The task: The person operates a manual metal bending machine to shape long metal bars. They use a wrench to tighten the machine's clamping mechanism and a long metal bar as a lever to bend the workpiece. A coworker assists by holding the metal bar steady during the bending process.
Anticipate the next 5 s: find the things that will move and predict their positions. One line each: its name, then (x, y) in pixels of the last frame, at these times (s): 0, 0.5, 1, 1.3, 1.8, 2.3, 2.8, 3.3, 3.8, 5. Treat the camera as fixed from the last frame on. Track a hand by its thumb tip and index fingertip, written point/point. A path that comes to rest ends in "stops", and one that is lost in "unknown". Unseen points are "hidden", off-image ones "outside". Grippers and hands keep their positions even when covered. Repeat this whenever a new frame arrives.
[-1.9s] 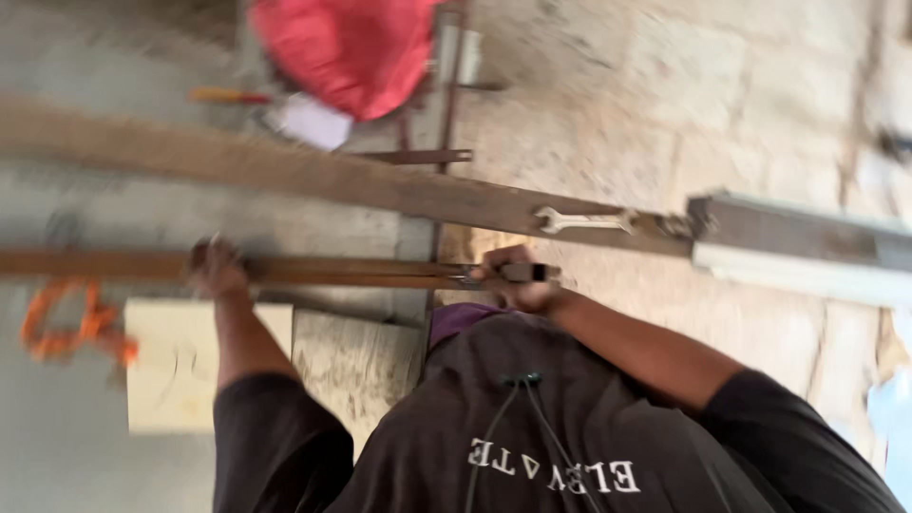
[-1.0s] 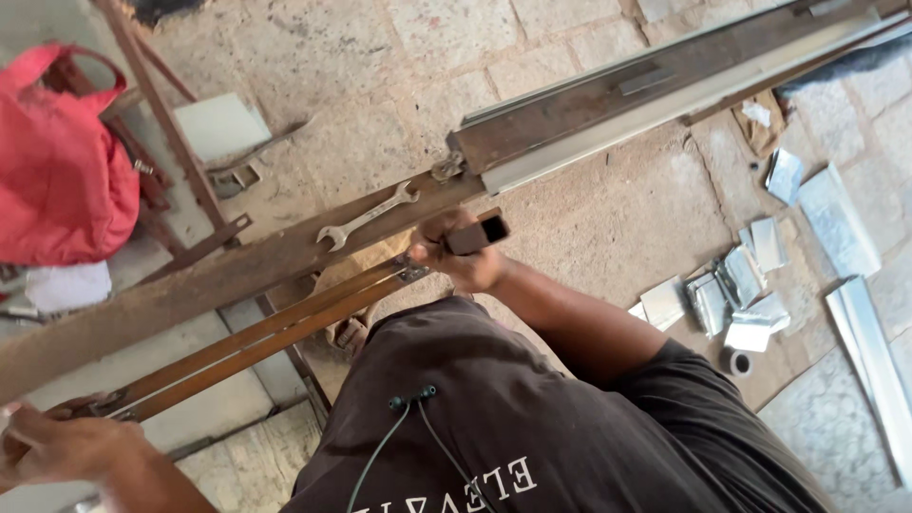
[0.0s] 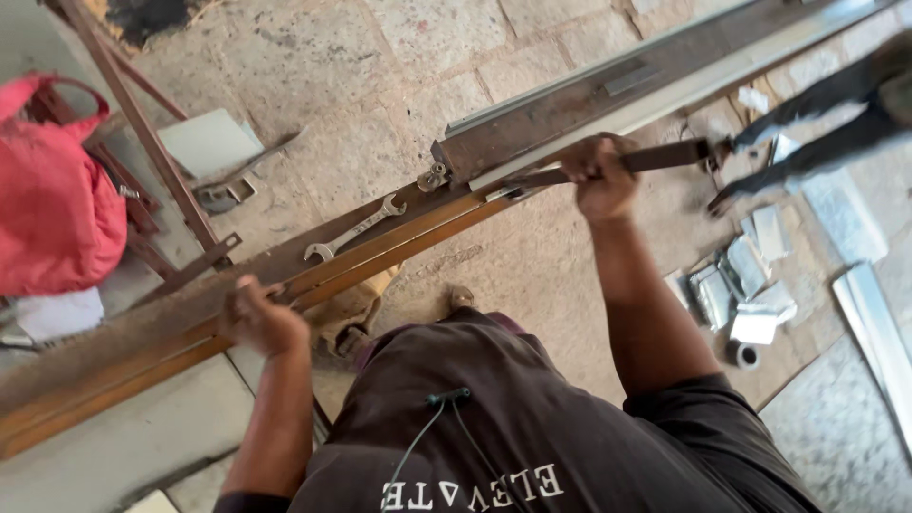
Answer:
long rusty bending bar with square-tube lever handles: (328, 278) (474, 213) (616, 155) (678, 139) (694, 139) (634, 137) (627, 111) (637, 134) (690, 137) (684, 133)
metal clamping nut: (432, 178) (432, 178) (432, 178) (432, 178) (432, 178) (432, 178) (414, 175) (429, 197) stops
left hand: (246, 281)/(259, 285) (267, 339)/(236, 363) (367, 277)/(389, 243) (581, 180)/(583, 166) (532, 205)/(525, 202) (370, 167)/(369, 174) (418, 190)/(402, 168) (408, 189)/(391, 162) (403, 188)/(398, 174) (406, 184)/(408, 172)
right hand: (605, 144)/(603, 168) (817, 5)/(802, 27) (817, 13)/(825, 9) (741, 79)/(758, 25) (790, 127)/(688, 123) (806, 110)/(703, 106) (815, 89)/(718, 81) (779, 97)/(698, 95) (781, 115)/(697, 110) (793, 120)/(707, 115)

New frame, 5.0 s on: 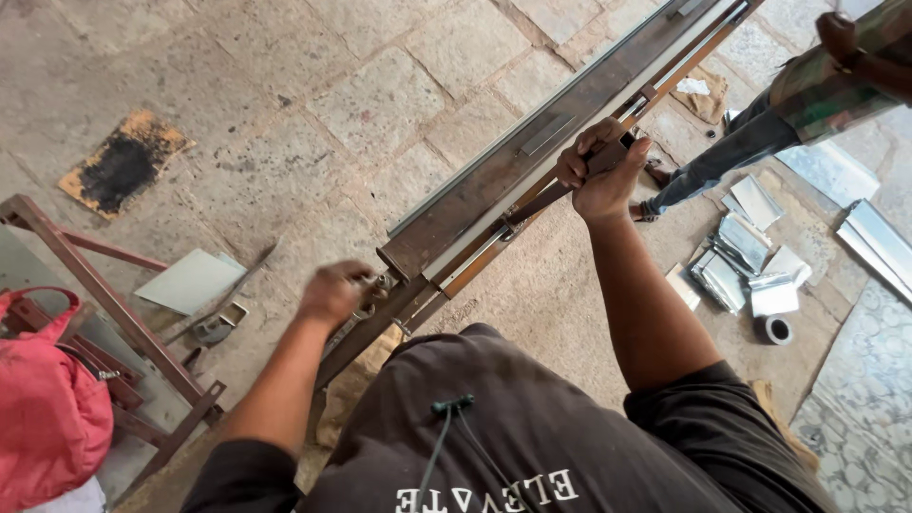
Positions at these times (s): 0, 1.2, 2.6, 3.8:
long rusty bending bar with square-tube lever handles: (570, 174) (559, 173) (563, 187) (552, 162)
left hand: (361, 272)/(360, 261) (357, 272)/(350, 264) (338, 276)/(330, 275) (323, 321)/(321, 319)
right hand: (654, 142)/(587, 151) (636, 128)/(576, 144) (576, 143)/(560, 156) (584, 105)/(567, 116)

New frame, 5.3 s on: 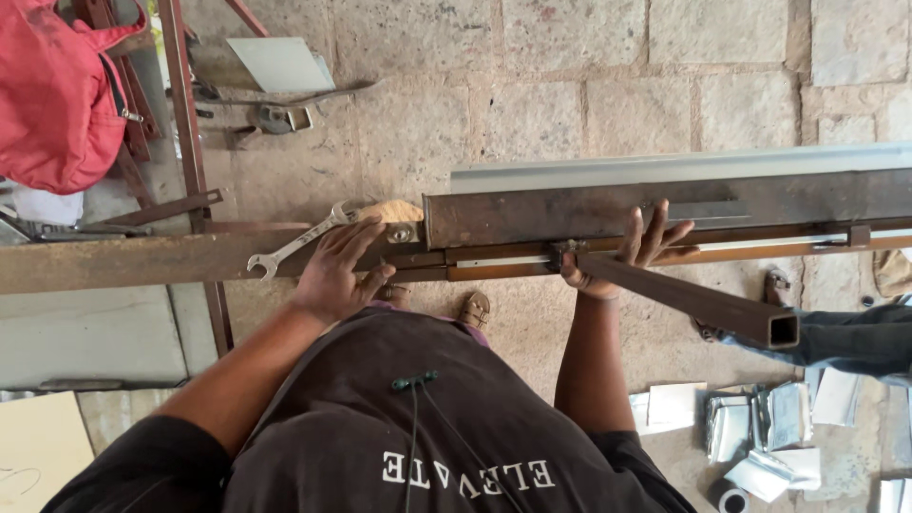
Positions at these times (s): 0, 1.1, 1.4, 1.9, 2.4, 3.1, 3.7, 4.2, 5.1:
long rusty bending bar with square-tube lever handles: (670, 251) (700, 279) (696, 276) (689, 276) (679, 272) stops
silver open-ended wrench: (299, 242) (299, 242) (299, 242) (299, 242) (299, 242) (299, 242) (319, 271) (348, 250) (355, 259)
left hand: (393, 271)/(381, 226) (402, 259)/(376, 228) (417, 249)/(392, 224) (393, 236)/(387, 216) (417, 249)/(391, 234) (356, 231)/(333, 204) (293, 259)/(295, 251) (333, 241)/(337, 235) (336, 252)/(337, 250)
right hand: (572, 258)/(635, 210) (577, 244)/(599, 215) (573, 242)/(596, 214) (571, 247)/(598, 216) (571, 246)/(597, 214) (571, 242)/(596, 216) (577, 244)/(602, 216) stops

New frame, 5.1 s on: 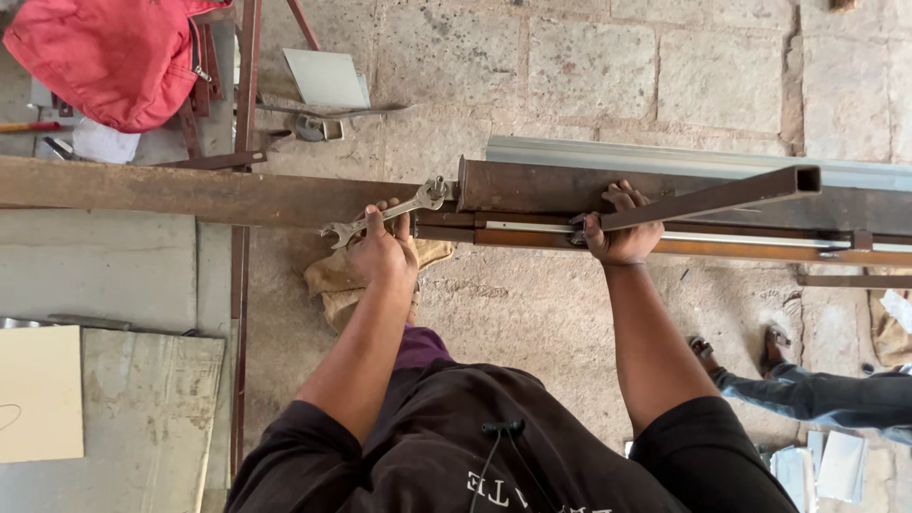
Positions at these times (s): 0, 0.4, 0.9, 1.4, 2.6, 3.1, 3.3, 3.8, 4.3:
silver open-ended wrench: (386, 214) (395, 210) (437, 146) (388, 216) (400, 120) (384, 221) (380, 193) (440, 153) (379, 89)
left hand: (370, 207)/(371, 207) (382, 204)/(388, 203) (441, 105)/(445, 111) (312, 216)/(358, 227) (364, 79)/(378, 100) (328, 218)/(364, 218) (339, 167)/(361, 177) (460, 108)/(455, 129) (380, 76)/(383, 71)

